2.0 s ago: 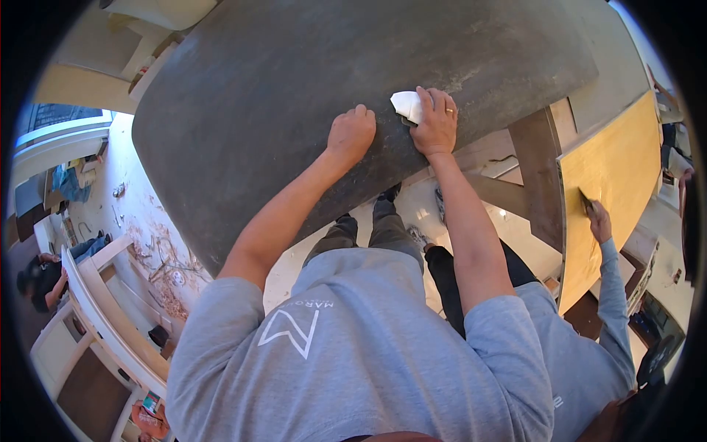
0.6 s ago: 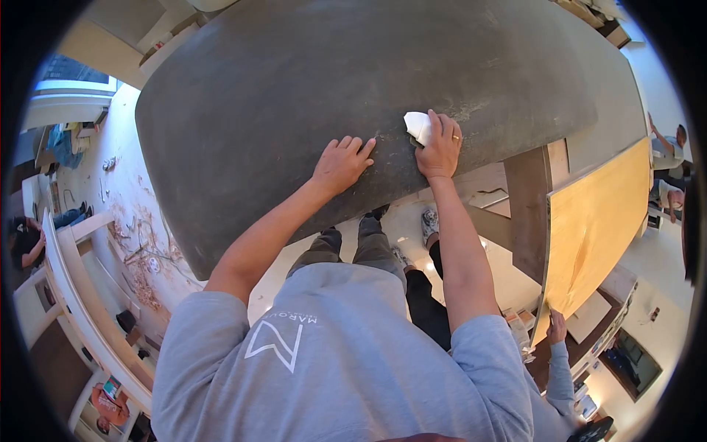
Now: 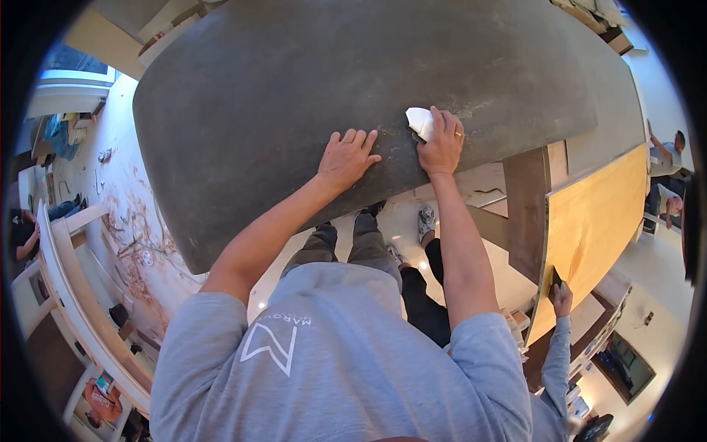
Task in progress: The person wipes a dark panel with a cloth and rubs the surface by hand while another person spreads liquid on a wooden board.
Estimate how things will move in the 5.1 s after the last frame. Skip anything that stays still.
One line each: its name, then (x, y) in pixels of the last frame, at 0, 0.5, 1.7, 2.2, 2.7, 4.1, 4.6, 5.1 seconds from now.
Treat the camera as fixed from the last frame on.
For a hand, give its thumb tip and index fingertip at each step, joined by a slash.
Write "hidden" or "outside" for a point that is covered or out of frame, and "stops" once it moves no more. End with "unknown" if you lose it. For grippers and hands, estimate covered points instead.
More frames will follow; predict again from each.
white cloth: (421, 122) (420, 123) (422, 125) (420, 124) (418, 123) (405, 149) (396, 168) (391, 179)
left hand: (377, 160)/(374, 132) (374, 160)/(374, 139) (369, 147)/(369, 141) (369, 157)/(358, 157) (360, 103)/(369, 100) (288, 247)/(285, 241) (369, 178)/(373, 146) (367, 178)/(375, 162)
right hand: (426, 138)/(433, 107) (425, 139)/(433, 108) (435, 136)/(439, 116) (429, 135)/(436, 103) (431, 136)/(437, 118) (410, 167)/(414, 135) (402, 179)/(411, 149) (399, 195)/(407, 165)

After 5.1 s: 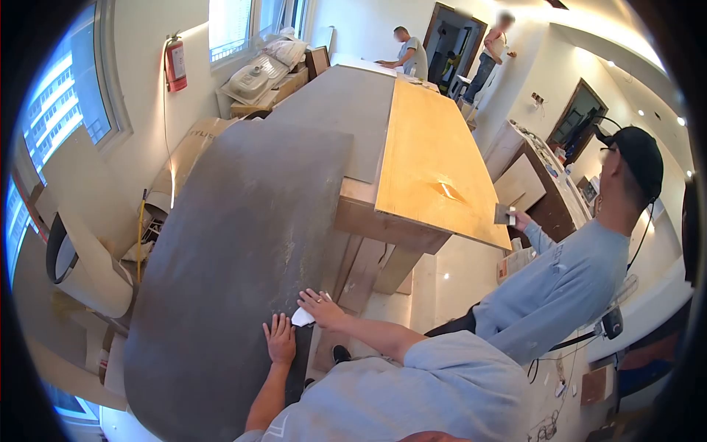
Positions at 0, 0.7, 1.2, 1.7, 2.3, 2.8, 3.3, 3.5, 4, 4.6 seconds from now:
white cloth: (303, 316) (309, 326) (307, 330) (306, 328) (307, 329) (309, 329) (314, 328) (308, 332) (307, 334) (302, 330)
left hand: (293, 329)/(287, 319) (293, 320)/(284, 305) (295, 321)/(288, 309) (295, 317)/(288, 302) (298, 321)/(293, 311) (300, 313)/(281, 300) (304, 327)/(301, 311) (293, 311)/(277, 299) (298, 322)/(289, 310) (299, 319)/(291, 308)
right hand: (317, 317)/(299, 301) (324, 328)/(309, 311) (320, 334)/(308, 321) (320, 332)/(309, 320) (319, 334)/(310, 320) (318, 323)/(302, 315) (325, 324)/(313, 311) (318, 325)/(306, 316) (315, 334)/(311, 327) (318, 335)/(309, 326)

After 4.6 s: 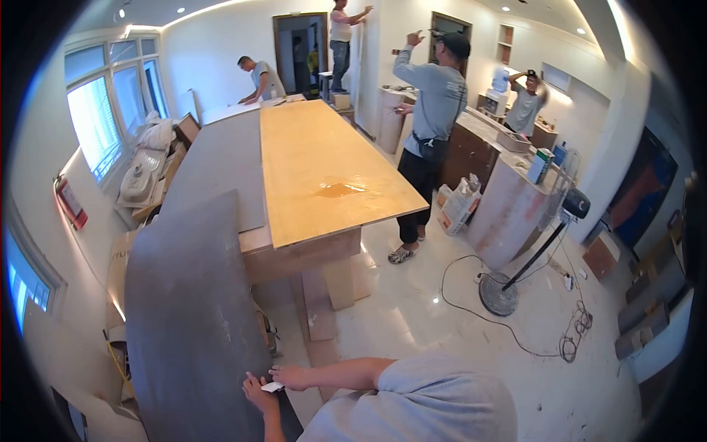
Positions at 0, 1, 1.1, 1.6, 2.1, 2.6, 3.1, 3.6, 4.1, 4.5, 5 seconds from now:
white cloth: (273, 387) (275, 388) (275, 387) (274, 388) (273, 390) (276, 388) (332, 354) (352, 348) (254, 351) (220, 324) (223, 305)
left hand: (262, 380)/(250, 373) (257, 384)/(253, 381) (259, 384)/(253, 380) (257, 382)/(256, 382) (257, 380)/(254, 381) (260, 376)/(253, 377) (280, 370)/(247, 368) (282, 369)/(259, 363) (283, 376)/(264, 366) (283, 377)/(258, 371) (278, 371)/(258, 358)
right hand: (288, 384)/(277, 380) (289, 385)/(279, 381) (288, 384)/(278, 380) (287, 383)/(279, 380) (284, 385)/(277, 380) (290, 384)/(279, 381) (344, 359)/(333, 355) (363, 358)/(358, 354) (267, 352)/(253, 343) (226, 317)/(215, 313) (235, 301)/(215, 295)

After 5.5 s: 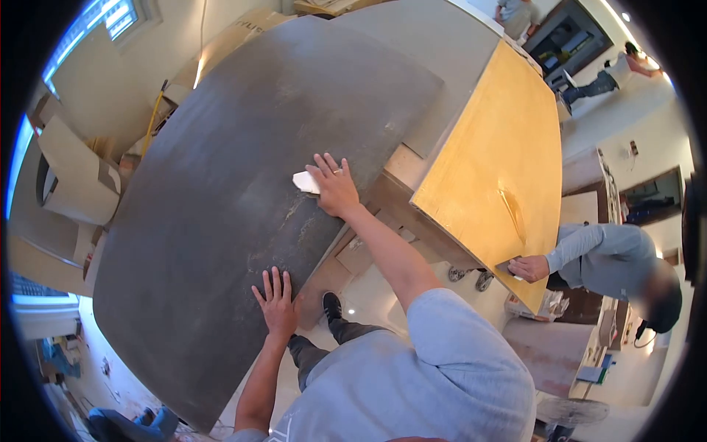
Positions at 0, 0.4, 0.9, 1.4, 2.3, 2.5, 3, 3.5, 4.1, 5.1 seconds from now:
white cloth: (306, 182) (307, 182) (310, 181) (306, 170) (300, 163) (299, 162) (294, 165) stops
left hand: (292, 299)/(284, 275) (274, 255)/(255, 237) (280, 253)/(258, 235) (279, 259)/(257, 239) unknown

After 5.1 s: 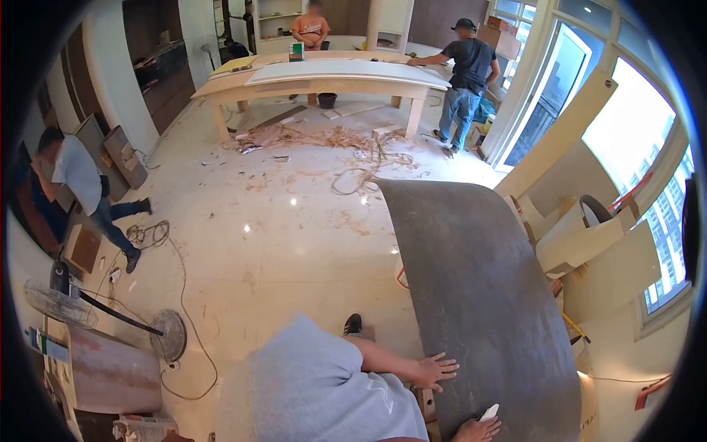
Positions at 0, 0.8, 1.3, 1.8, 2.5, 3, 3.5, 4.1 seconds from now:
left hand: (438, 392)/(455, 374) (447, 392)/(461, 373) (432, 399)/(449, 385) (445, 394)/(461, 378) (436, 391)/(443, 384) (442, 386)/(442, 384) (437, 396)/(455, 383) (442, 397)/(459, 380)

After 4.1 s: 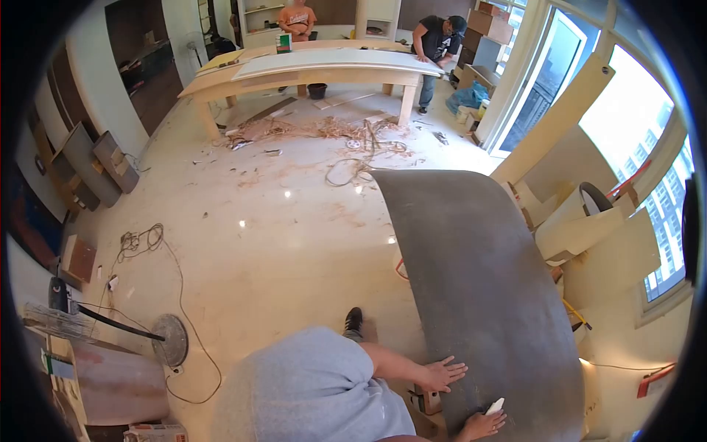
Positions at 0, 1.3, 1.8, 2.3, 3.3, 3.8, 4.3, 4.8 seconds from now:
left hand: (447, 392)/(463, 374) (449, 375)/(451, 376) (448, 371)/(452, 369) (445, 387)/(445, 385) (455, 383)/(456, 379) (447, 394)/(459, 381) (445, 394)/(450, 386) (448, 398)/(464, 380)

